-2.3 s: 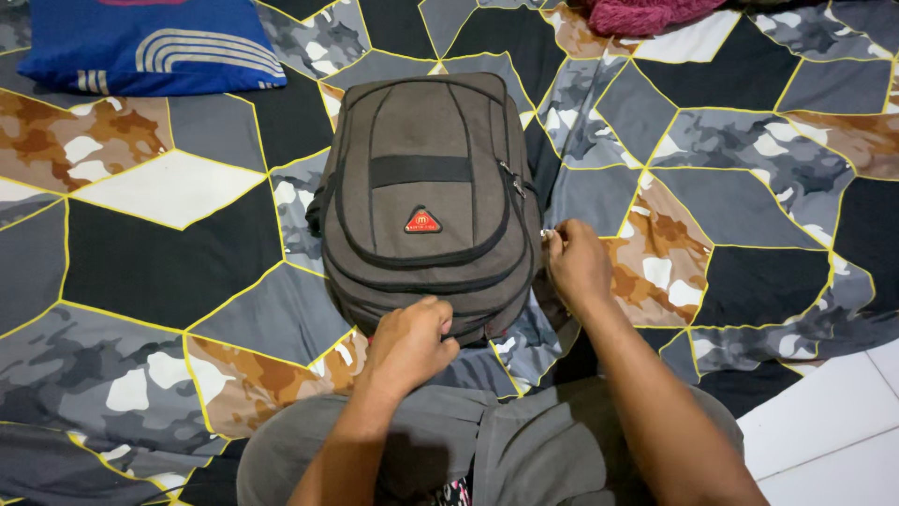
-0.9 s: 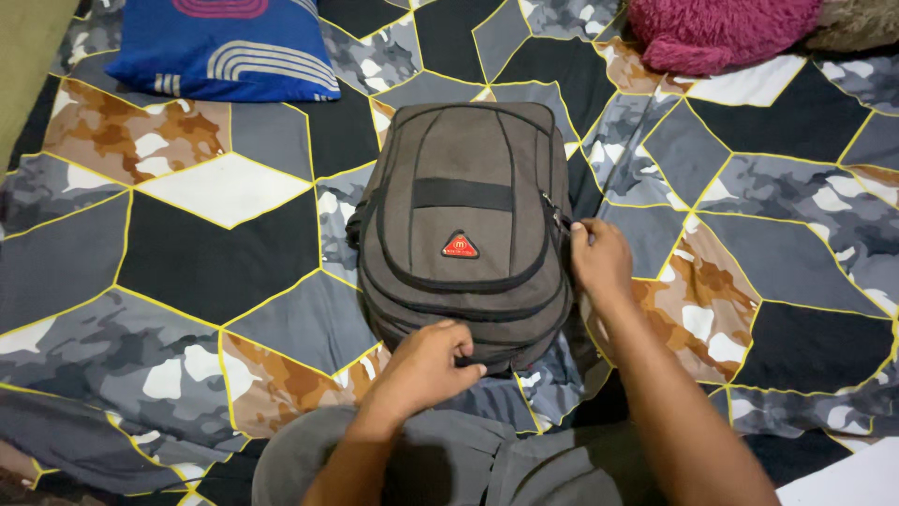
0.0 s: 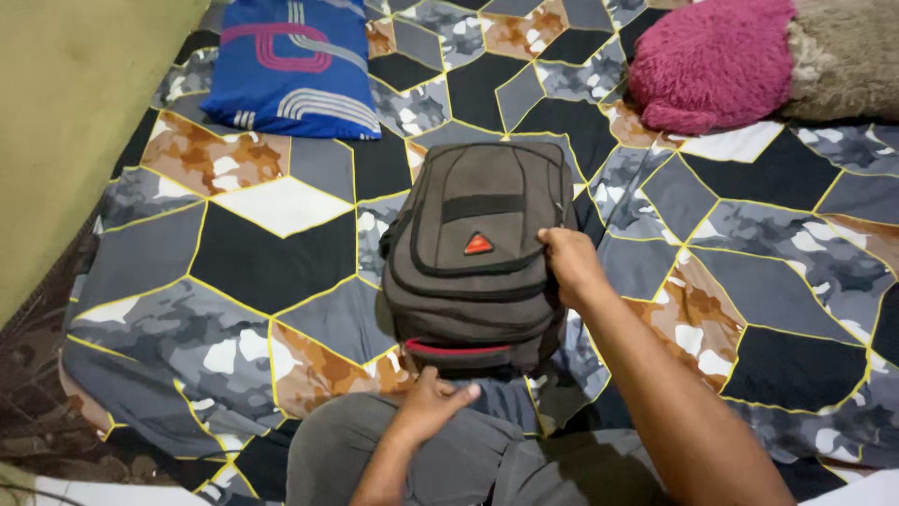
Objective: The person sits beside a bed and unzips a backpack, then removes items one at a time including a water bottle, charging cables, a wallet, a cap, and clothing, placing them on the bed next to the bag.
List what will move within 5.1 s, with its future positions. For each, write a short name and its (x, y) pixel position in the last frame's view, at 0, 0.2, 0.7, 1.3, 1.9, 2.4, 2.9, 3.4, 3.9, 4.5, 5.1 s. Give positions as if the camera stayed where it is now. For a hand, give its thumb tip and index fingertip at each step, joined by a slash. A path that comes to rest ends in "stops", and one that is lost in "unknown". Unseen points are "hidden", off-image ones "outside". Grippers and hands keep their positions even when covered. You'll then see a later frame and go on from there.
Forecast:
gray-brown backpack: (480, 257) (472, 265) (477, 254) (560, 251) (580, 231) (543, 240) (563, 231) (558, 230) (533, 235) (521, 244) (500, 227)
left hand: (475, 385)/(449, 370) (443, 340)/(398, 310) (411, 102)/(377, 67) (517, 276)/(495, 243) (576, 280)/(570, 264) (548, 305)/(539, 291) (585, 320)/(582, 323) (536, 244)/(503, 216) (492, 244)/(471, 225) (483, 253)/(462, 237) (446, 223)/(435, 221)
right hand: (547, 232)/(542, 243) (521, 210)/(532, 228) (585, 205)/(595, 235) (626, 278)/(633, 261) (601, 285)/(622, 258) (553, 316)/(616, 268) (560, 297)/(620, 262) (585, 267)/(616, 245) (562, 275)/(574, 284) (586, 275)/(587, 282) (550, 164)/(553, 171)

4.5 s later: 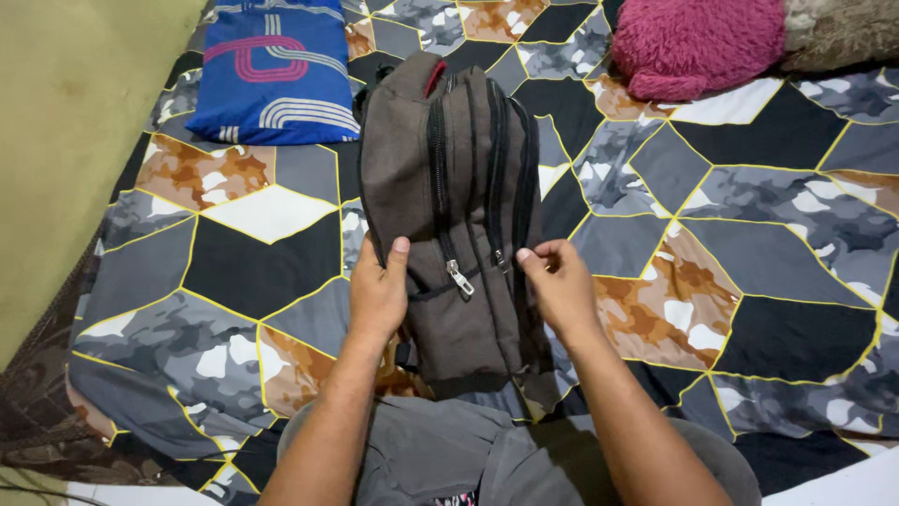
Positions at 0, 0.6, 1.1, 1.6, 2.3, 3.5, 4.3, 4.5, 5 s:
gray-brown backpack: (452, 225) (427, 211) (453, 204) (479, 188) (466, 104) (457, 211) (449, 62) (442, 123) (442, 137)
left hand: (403, 238)/(390, 223) (364, 211)/(364, 210) (445, 246)/(419, 217) (396, 147)/(391, 137) (327, 38)/(325, 12) (393, 259)/(388, 238) (361, 62)/(357, 53) (391, 168)/(386, 161) (403, 231)/(402, 224)
right hand: (527, 252)/(533, 259) (469, 138)/(482, 146) (536, 112)/(528, 134) (519, 106)/(518, 103) (538, 3)/outside (505, 275)/(506, 273) (528, 41)/(531, 27) (486, 162)/(490, 149) (490, 229)/(497, 225)

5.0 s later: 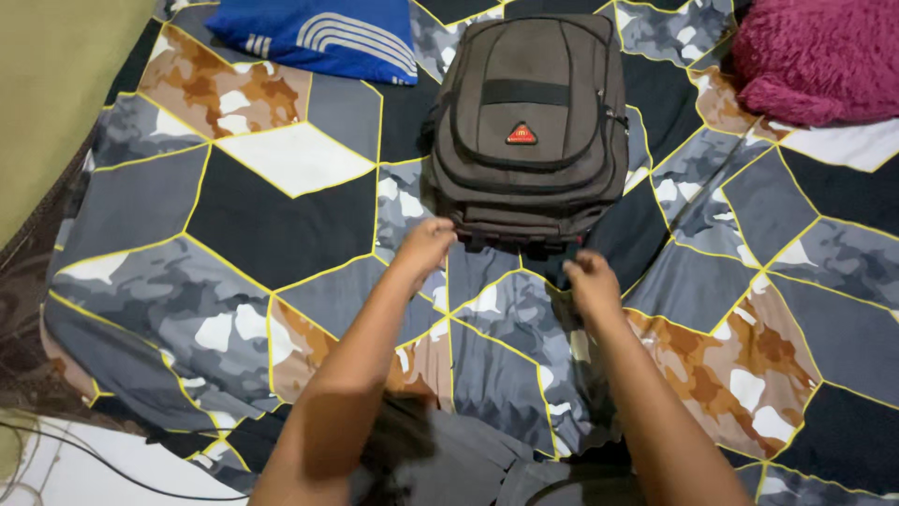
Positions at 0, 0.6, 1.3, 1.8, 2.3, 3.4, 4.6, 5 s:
gray-brown backpack: (528, 129) (505, 140) (494, 149) (500, 180) (495, 228) (519, 257) (533, 254) (533, 254)
black water bottle: hidden hidden hidden hidden hidden hidden (421, 244) (400, 262)
left hand: (455, 237)/(453, 224) (462, 318)/(458, 295) (460, 305)/(452, 272) (469, 293)/(435, 252) (439, 304)/(427, 291) (425, 345)/(430, 338) (413, 240)/(412, 243) (368, 252)/(393, 259)
right hand: (563, 259)/(569, 252) (514, 277)/(520, 259) (517, 210)/(524, 208) (551, 293)/(559, 265) (567, 332)/(564, 313) (544, 380)/(541, 340) (535, 373)/(545, 336) (536, 372)/(547, 336)

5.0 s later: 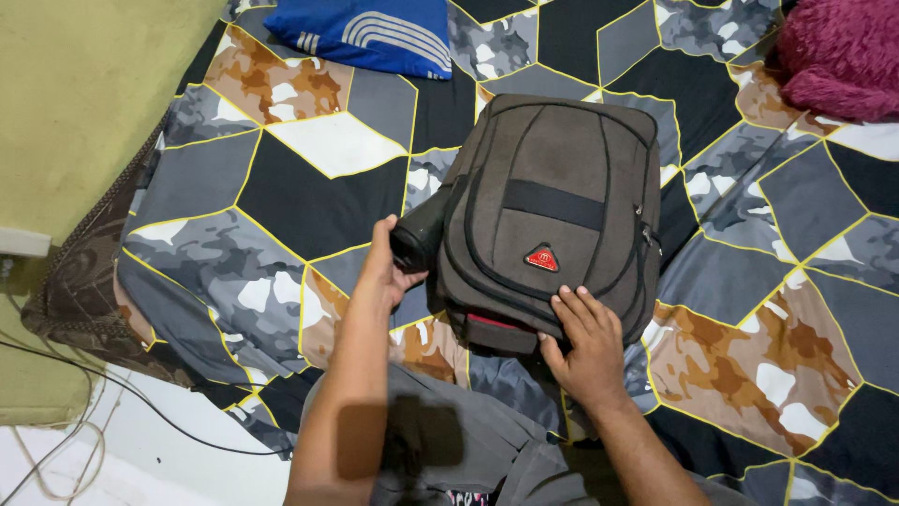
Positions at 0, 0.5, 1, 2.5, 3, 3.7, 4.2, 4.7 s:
black water bottle: (423, 231) (420, 200) (460, 211) (652, 186) (724, 254) (766, 251) (745, 250) (714, 247)
left hand: (393, 218)/(417, 229) (370, 219)/(404, 215) (446, 247)/(431, 220) (480, 283)/(476, 242) (472, 273)/(476, 239) (478, 318)/(483, 244) (481, 311)/(492, 260) (482, 306)/(491, 272)
right hand: (544, 334)/(555, 298) (539, 336)/(554, 296) (464, 277)/(495, 241) (655, 283)/(689, 253) (744, 296)/(783, 283) (742, 283)/(821, 280) (733, 280)/(829, 279) (676, 256)/(675, 245)

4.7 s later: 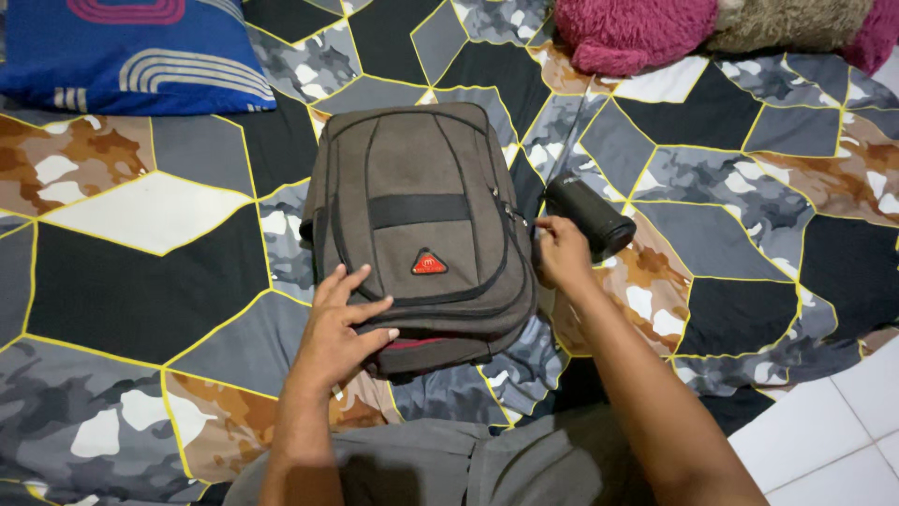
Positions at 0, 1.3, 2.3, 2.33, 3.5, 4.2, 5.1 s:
black water bottle: (590, 215) (590, 215) (591, 197) (591, 197) (602, 197) stops
right hand: (545, 229)/(541, 219) (495, 218)/(499, 222) (606, 218)/(607, 182) (610, 216)/(608, 181) (516, 218)/(515, 219) (516, 215)/(516, 221) (515, 217)/(517, 228)

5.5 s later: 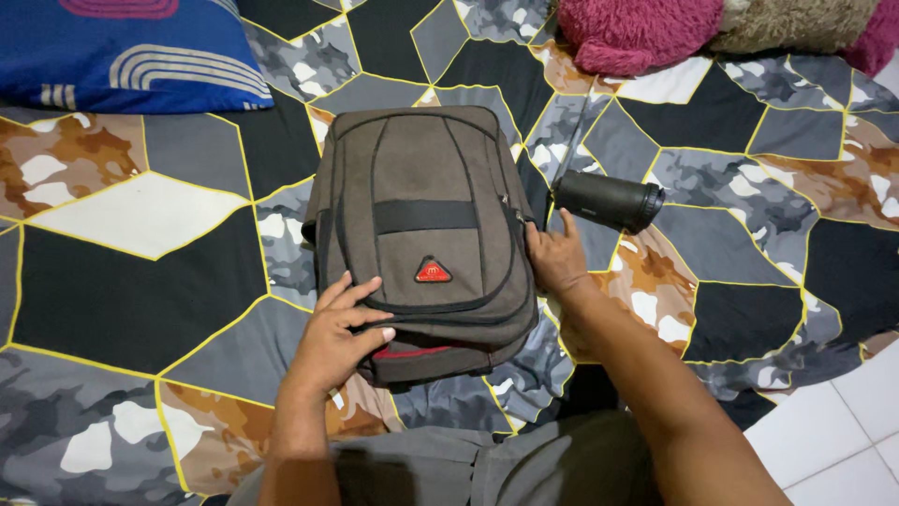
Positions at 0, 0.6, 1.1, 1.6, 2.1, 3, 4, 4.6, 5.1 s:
small bottle with blue cap: hidden (553, 249) (690, 216) (663, 230) stops
left hand: (387, 337)/(388, 318) (388, 337)/(389, 318) (387, 339)/(387, 319) (387, 336)/(387, 317) (390, 339)/(390, 318) (391, 342)/(391, 319) (392, 345)/(392, 322) (387, 339)/(378, 289) (390, 331)/(375, 316)
right hand: (534, 242)/(529, 222) (557, 247)/(564, 246) (708, 236)/(698, 238) (657, 243)/(677, 241) (590, 240)/(593, 235) (508, 206)/(504, 188) (536, 242)/(533, 237) (516, 290)/(521, 289) (491, 317)/(498, 318)

